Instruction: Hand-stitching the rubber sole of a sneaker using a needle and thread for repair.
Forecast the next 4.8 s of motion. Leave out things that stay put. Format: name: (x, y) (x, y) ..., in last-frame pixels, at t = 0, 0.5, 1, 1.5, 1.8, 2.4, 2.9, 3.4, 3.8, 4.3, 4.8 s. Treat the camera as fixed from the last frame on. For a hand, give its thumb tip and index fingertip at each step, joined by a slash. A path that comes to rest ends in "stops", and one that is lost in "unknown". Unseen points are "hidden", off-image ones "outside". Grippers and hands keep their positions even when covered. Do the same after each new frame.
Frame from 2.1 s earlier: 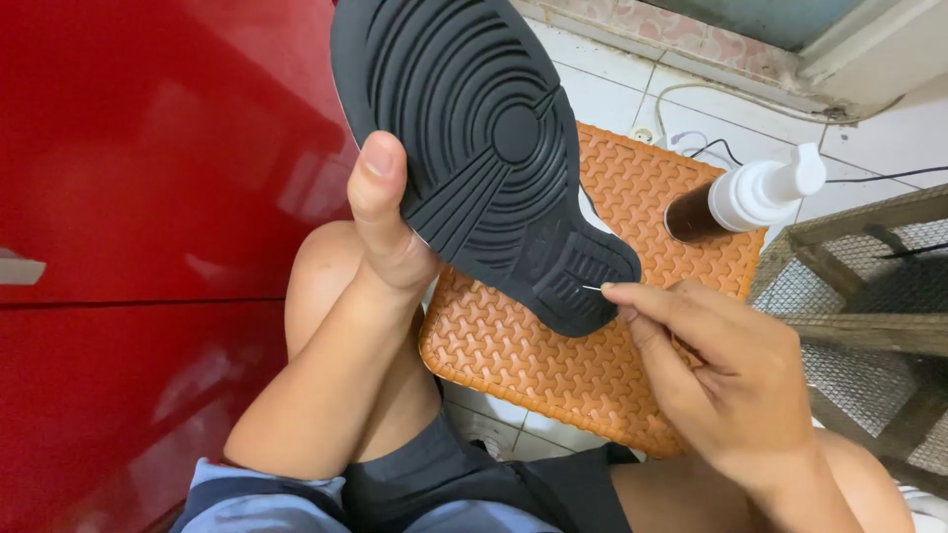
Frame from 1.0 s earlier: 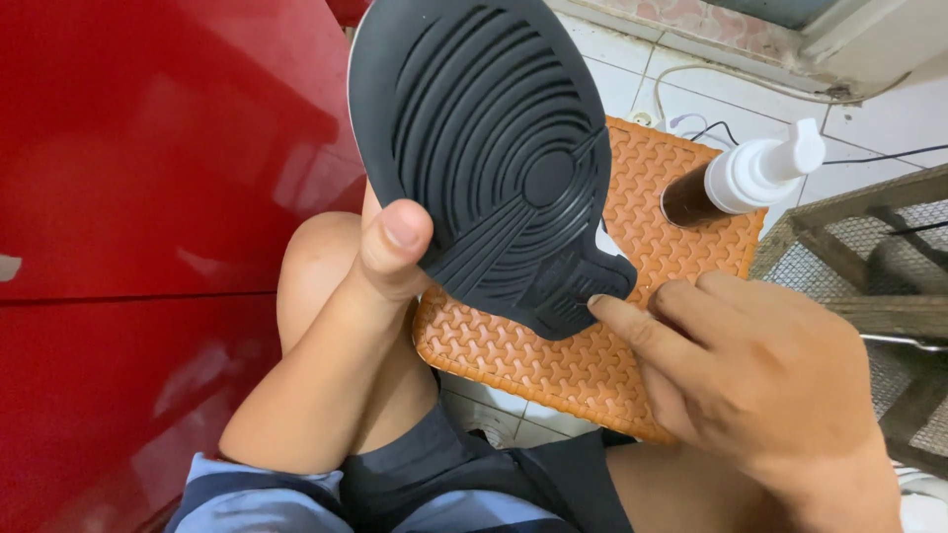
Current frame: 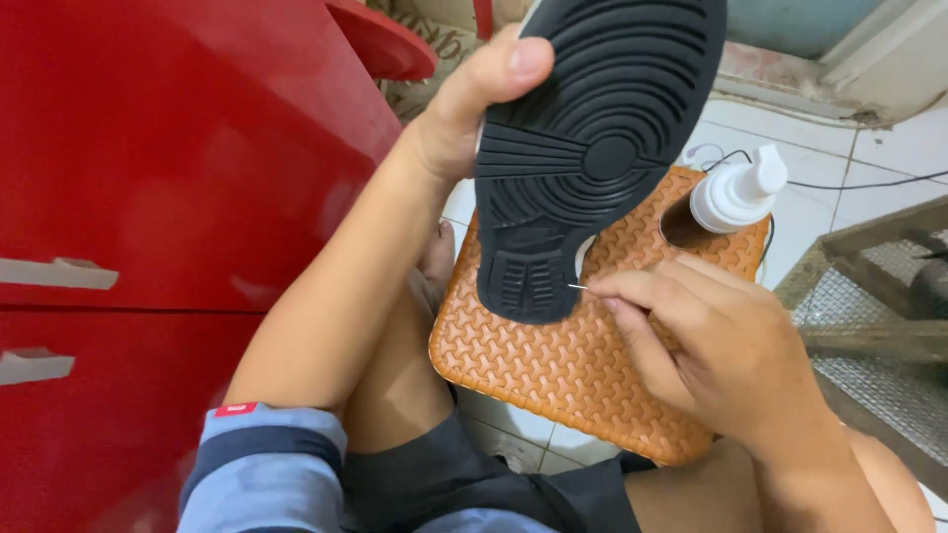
sneaker with black rubber sole: (590, 145) (578, 112) (608, 122) (639, 139) (630, 122) (627, 111) (625, 102) stops
thin metal hooked needle tool: (644, 306) (607, 281) (597, 275) (616, 269) (607, 271) (616, 261) (602, 265) stops
left hand: (543, 52)/(612, 79) (523, 64)/outside (551, 25)/outside (601, 67)/(656, 5) (587, 45)/outside (580, 40)/outside (572, 19)/outside (571, 22)/outside stops
right hand: (610, 301)/(592, 290) (587, 278)/(563, 262) (575, 278)/(554, 256) (599, 274)/(575, 253) (594, 273)/(566, 251) (610, 264)/(578, 246) (593, 274)/(551, 251) (595, 275)/(556, 252) (598, 274)/(558, 254) (603, 269)/(560, 251) (593, 272)/(556, 254)

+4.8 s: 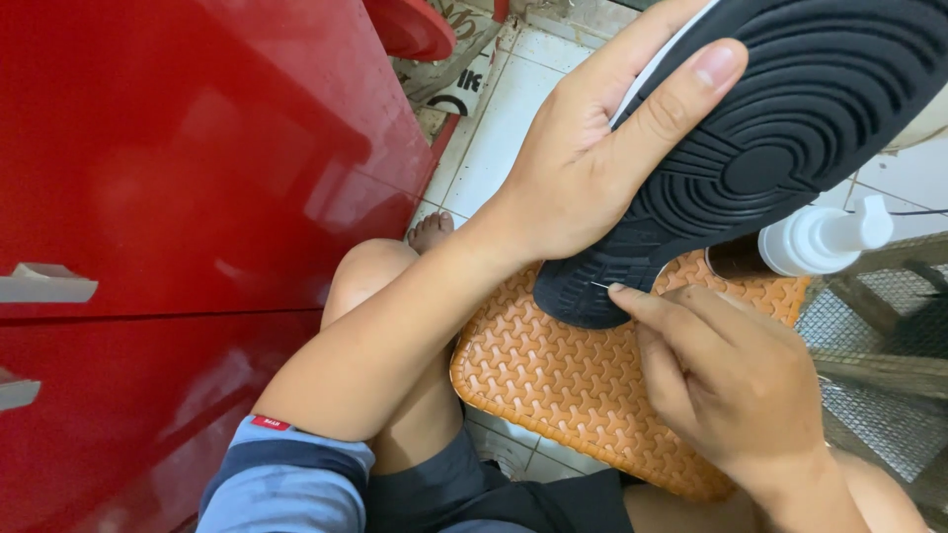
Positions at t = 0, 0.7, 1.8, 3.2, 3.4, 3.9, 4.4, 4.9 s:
left hand: (721, 60)/(766, 7) (724, 66)/(770, 13) (716, 67)/(756, 15) (711, 59)/(747, 11) (710, 58)/(751, 7) (710, 56)/(750, 25) (702, 52)/(741, 41) (707, 55)/(741, 46)

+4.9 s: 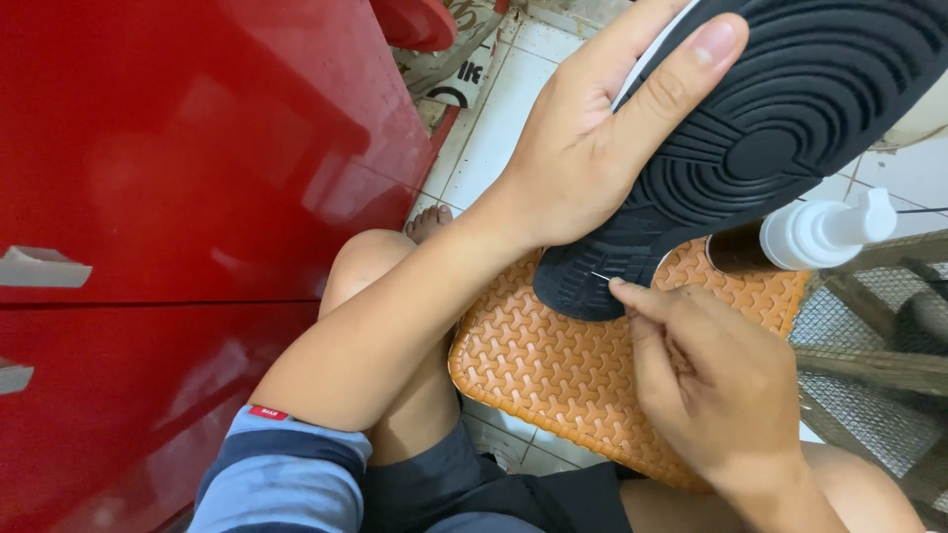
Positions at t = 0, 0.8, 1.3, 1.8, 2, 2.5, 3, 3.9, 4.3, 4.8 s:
left hand: (719, 39)/(752, 32) (716, 37)/(753, 21) (719, 39)/(752, 32) (725, 45)/outside (720, 40)/(760, 10) (720, 44)/(763, 10) (724, 49)/(764, 11) (735, 56)/outside (735, 53)/outside (732, 54)/(775, 5)
right hand: (651, 312)/(615, 289) (653, 308)/(618, 284) (658, 308)/(619, 280) (662, 310)/(624, 284) (652, 307)/(625, 287) (666, 307)/(619, 280) (660, 301)/(624, 283) (658, 308)/(621, 287) (674, 307)/(619, 280) (660, 312)/(619, 287)

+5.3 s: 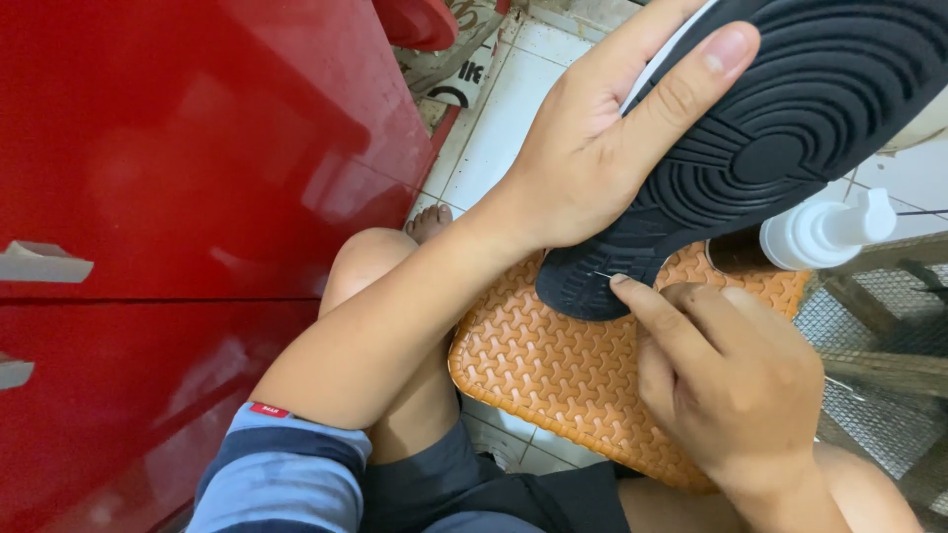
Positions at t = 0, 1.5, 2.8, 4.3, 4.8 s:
sneaker with black rubber sole: (755, 138) (757, 140) (756, 137) (783, 123) (802, 127)
thin metal hooked needle tool: (668, 303) (668, 308) (669, 304) (785, 250) (812, 251)
left hand: (726, 47)/(767, 5) (731, 50)/outside (729, 47)/outside (778, 214)/(798, 147) (779, 156)/(788, 161)
right hand: (674, 308)/(622, 279) (656, 304)/(620, 286) (666, 300)/(622, 280) (777, 261)/(801, 214) (804, 262)/(835, 218)

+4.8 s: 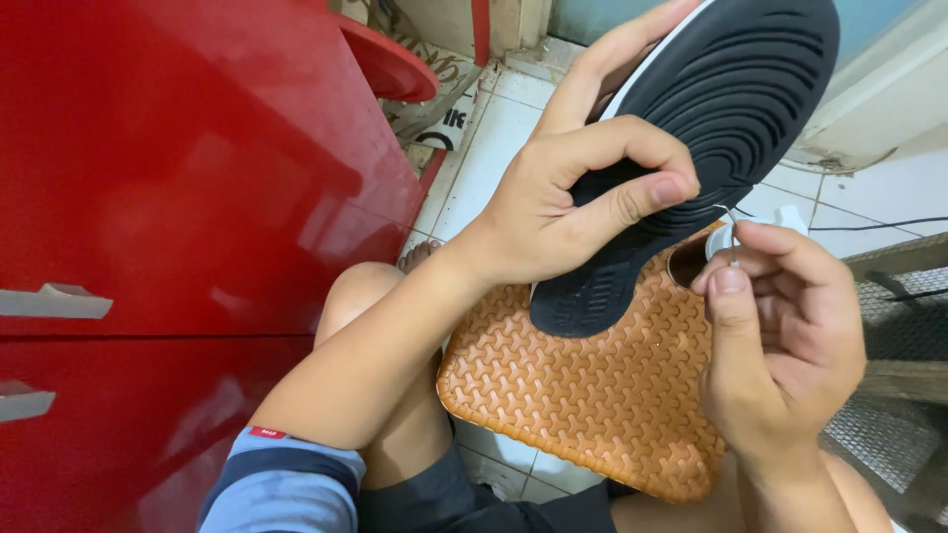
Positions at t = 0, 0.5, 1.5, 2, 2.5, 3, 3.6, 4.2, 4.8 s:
sneaker with black rubber sole: (696, 160) (691, 158) (676, 156) (664, 149) (666, 148) (669, 153) stops
thin metal hooked needle tool: (735, 261) (688, 277) (691, 301) (673, 309) (679, 324) (654, 315) (653, 316) (651, 315) (656, 322)
left hand: (680, 183)/(692, 187) (682, 192)/(682, 192) (676, 199)/(688, 81) (644, 148)/(675, 144) (674, 176)/(676, 159) (660, 170)/(675, 157) (661, 172)/(673, 162) (659, 170)/(670, 165) (655, 170)/(667, 169)
right hand: (729, 270)/(750, 232) (679, 277)/(677, 247) (667, 288)/(660, 256) (669, 312)/(639, 285) (657, 331)/(633, 309) (641, 327)/(609, 302) stops

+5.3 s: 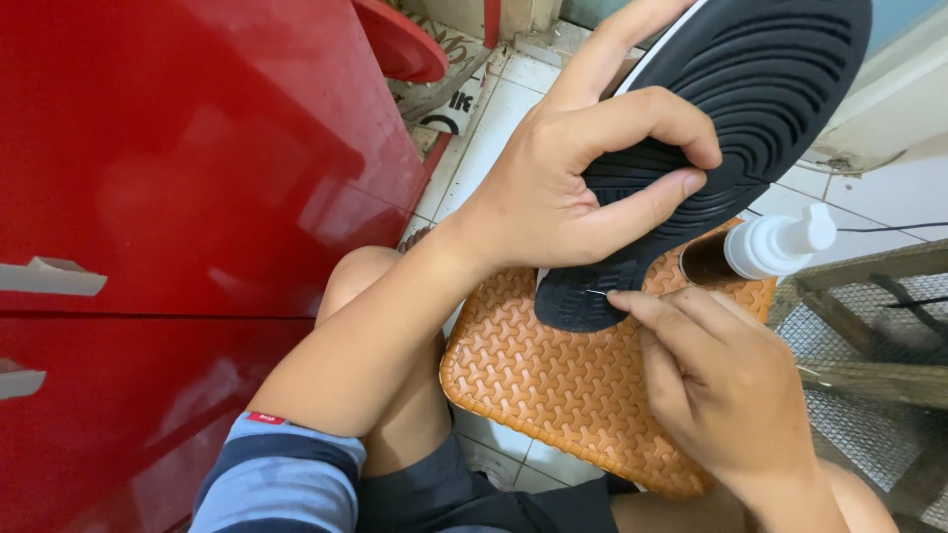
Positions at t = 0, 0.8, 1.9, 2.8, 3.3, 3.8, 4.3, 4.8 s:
thin metal hooked needle tool: (667, 315) (732, 268) (695, 322) (676, 322) stops
left hand: (690, 163)/(702, 164) (713, 249)/(707, 201) (689, 140)/(718, 129) stops
right hand: (659, 332)/(616, 298) (728, 270)/(725, 240) (683, 316)/(657, 302) (655, 323)/(626, 304) stops

